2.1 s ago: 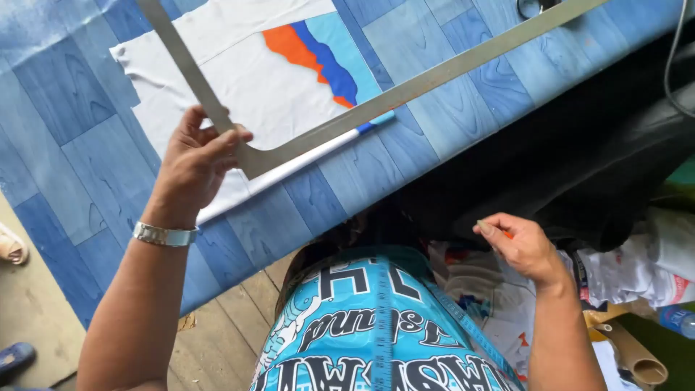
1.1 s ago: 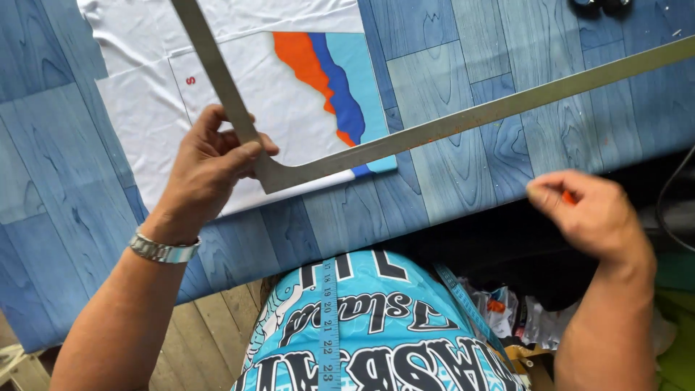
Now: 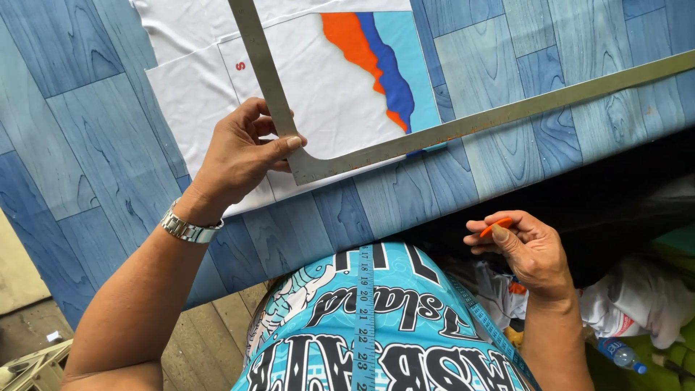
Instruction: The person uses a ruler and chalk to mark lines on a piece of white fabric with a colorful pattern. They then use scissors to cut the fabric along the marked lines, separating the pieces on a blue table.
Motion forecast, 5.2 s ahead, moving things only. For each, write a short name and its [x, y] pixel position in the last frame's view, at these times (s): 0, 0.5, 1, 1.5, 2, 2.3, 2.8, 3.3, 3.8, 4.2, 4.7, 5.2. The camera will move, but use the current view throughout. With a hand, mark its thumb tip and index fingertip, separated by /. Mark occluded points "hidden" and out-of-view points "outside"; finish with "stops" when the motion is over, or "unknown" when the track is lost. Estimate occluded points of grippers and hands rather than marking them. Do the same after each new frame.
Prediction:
metal L-square ruler: [418, 140] [418, 142] [420, 141] [419, 142] [408, 147] [405, 148] [384, 152] [372, 153] [315, 166] [255, 138] [233, 121] [242, 108]
orange tailor's chalk: [496, 226] [471, 235] [459, 232] [457, 232] [446, 240] [357, 214] [288, 190] [314, 200] [342, 210] [282, 191] [344, 230] [332, 220]
left hand: [301, 139]/[292, 118] [298, 143]/[289, 120] [295, 143]/[286, 120] [292, 145]/[283, 122] [290, 148]/[279, 124] [295, 150]/[285, 126] [291, 149]/[286, 130] [286, 149]/[277, 135] [207, 191]/[217, 135] [204, 298]/[200, 254] [221, 249]/[240, 225] [235, 224]/[241, 207]
right hand: [495, 230]/[485, 221] [471, 236]/[464, 228] [456, 234]/[450, 228] [455, 234]/[448, 228] [444, 242]/[437, 236] [348, 223]/[344, 210] [290, 196]/[289, 192] [298, 200]/[292, 201] [356, 206]/[336, 186] [250, 195]/[267, 211] [342, 241]/[331, 214] [329, 228]/[330, 214]

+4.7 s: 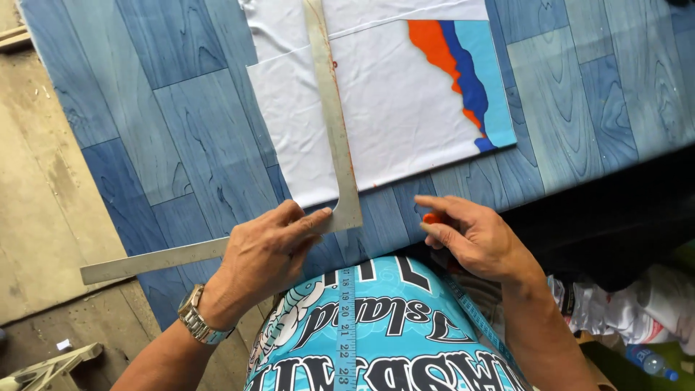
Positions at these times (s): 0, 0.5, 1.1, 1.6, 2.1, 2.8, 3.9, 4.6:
metal L-square ruler: [333, 114] [341, 102] [345, 99] [340, 99] [338, 92] [343, 93] [490, 41] [487, 40]
orange tailor's chalk: [431, 218] [421, 208] [380, 180] [376, 176] [360, 119] [539, 73] [545, 136] hidden
left hand: [314, 235]/[333, 212] [326, 212]/[333, 196] [330, 205]/[342, 188] [352, 187]/[357, 152] [355, 189]/[356, 147] [322, 221]/[329, 193] [482, 147]/[491, 128] [478, 150]/[489, 130]
right hand: [430, 228]/[417, 203] [419, 215]/[418, 203] [380, 181]/[383, 169] [377, 180]/[377, 172] [358, 124]/[362, 118] [526, 78]/[527, 70] [548, 139]/[534, 127] [542, 136]/[522, 130]

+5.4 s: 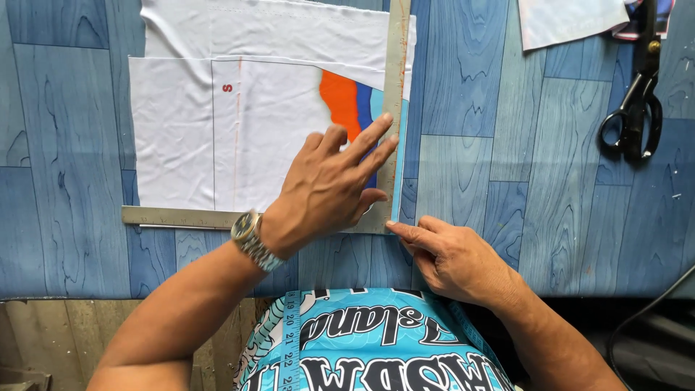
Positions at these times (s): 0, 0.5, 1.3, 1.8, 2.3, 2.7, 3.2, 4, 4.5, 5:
metal L-square ruler: [392, 111] [392, 99] [393, 97] [389, 103] [400, 107] [306, 92] [304, 86] [316, 77] stops
orange tailor's chalk: hidden [409, 100] [402, 107] [507, 98] [465, 102] [453, 109] [416, 90] [397, 93] [401, 94] [395, 95]
left hand: [381, 193]/[398, 134] [379, 197]/[394, 128] [380, 197]/[395, 131] [389, 202]/[385, 165] [346, 235]/[346, 218] [380, 184]/[367, 149] [383, 170]/[367, 137] [386, 159]/[378, 128] [379, 162]/[380, 129] [373, 166]/[380, 129]
right hand: [414, 248]/[389, 227] [411, 103]/[412, 94] [411, 108]/[402, 101] [508, 114]/[511, 92] [463, 111]/[462, 103] [452, 119]/[448, 112] [419, 102]/[414, 92] [401, 104]/[390, 88] [400, 101]/[395, 90] [399, 101]/[395, 98]

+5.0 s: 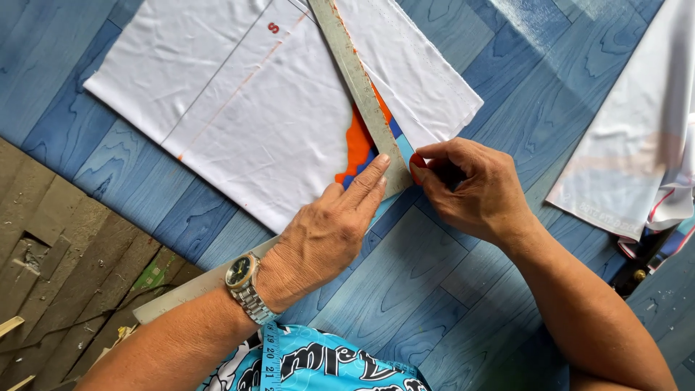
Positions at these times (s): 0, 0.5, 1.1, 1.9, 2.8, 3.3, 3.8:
metal L-square ruler: [364, 96] [360, 87] [342, 78] [354, 75] [358, 96] [364, 92] [363, 86]
orange tailor's chalk: [417, 161] [407, 146] outside [442, 150] hidden hidden hidden
left hand: [351, 205]/[382, 178] [351, 203]/[379, 181] [355, 219]/[376, 182] [341, 198]/[371, 160] [370, 215]/[386, 187] [373, 206]/[391, 180] [385, 193]/[391, 153]
right hand: [416, 168]/[415, 163] [405, 152]/[408, 148] outside [437, 158]/[442, 128] [452, 197]/[416, 164] [451, 201]/[417, 164] [451, 207]/[410, 176]

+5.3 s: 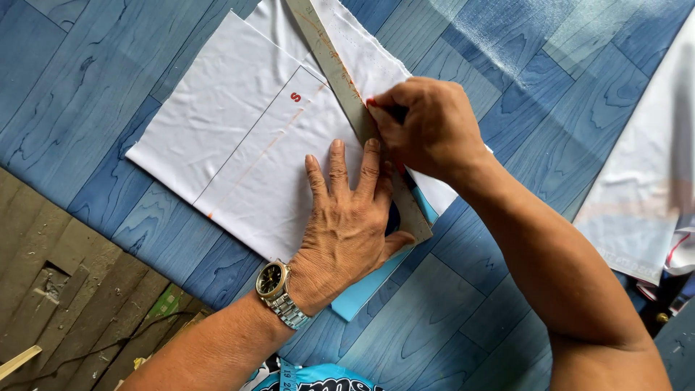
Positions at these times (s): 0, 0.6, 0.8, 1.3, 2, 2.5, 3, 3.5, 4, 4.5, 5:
metal L-square ruler: [362, 122] [371, 133] [372, 133] [369, 129] [375, 145] [370, 158] [389, 74] outside outside stops
orange tailor's chalk: [371, 103] [449, 182] [429, 192] [390, 135] [500, 311] [479, 358] [434, 361] [456, 383] hidden hidden hidden
left hand: [416, 237]/[384, 161] [416, 237]/[385, 158] [417, 235]/[386, 154] [418, 234]/[382, 170] [411, 250]/[394, 180] [268, 327]/[284, 292] [130, 64]/[179, 53] outside [170, 110]/[188, 89] [172, 206]/[191, 199] [185, 284]/[262, 194]
right hand: [372, 108]/[371, 107] [450, 179]/[454, 180] [426, 198]/[430, 197] [392, 137]/[394, 137] [506, 318]/[506, 292] [490, 358]/[480, 346] [418, 356]/[428, 337] [460, 359]/[464, 358] outside/[551, 385] [674, 161]/[681, 204] [463, 308]/[459, 247]

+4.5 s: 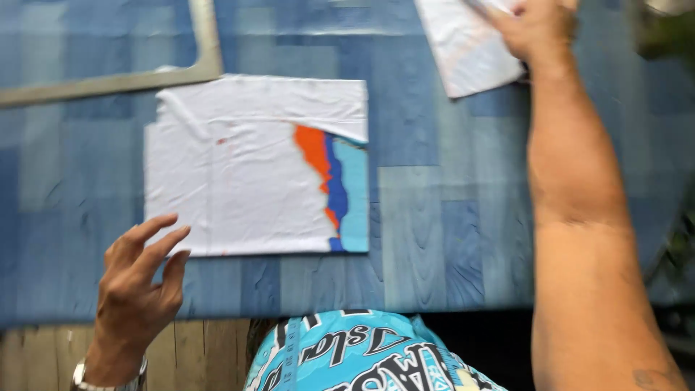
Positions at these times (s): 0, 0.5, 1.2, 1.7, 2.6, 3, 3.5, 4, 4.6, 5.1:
narrow white fabric strip: hidden [342, 149] [192, 245] [139, 298] [196, 232] [205, 231] [242, 197] [244, 205] [254, 196] [259, 193]
left hand: [180, 251]/[186, 233] [195, 242]/[208, 179] [171, 219]/[179, 216] [125, 280]/[126, 284] [210, 199]/[214, 197] [202, 202]/[207, 198] [239, 118]/[254, 125] [268, 161]/[284, 150] [278, 150]/[280, 143] [269, 150]/[271, 142]
right hand: [474, 5]/[509, 23] [363, 156]/[337, 129] [237, 298]/[241, 283] [154, 313]/[157, 310] [186, 282]/[196, 272] [208, 269]/[220, 277] [243, 257]/[251, 263] [235, 260]/[248, 265] [243, 247]/[255, 256] [248, 254]/[232, 248]

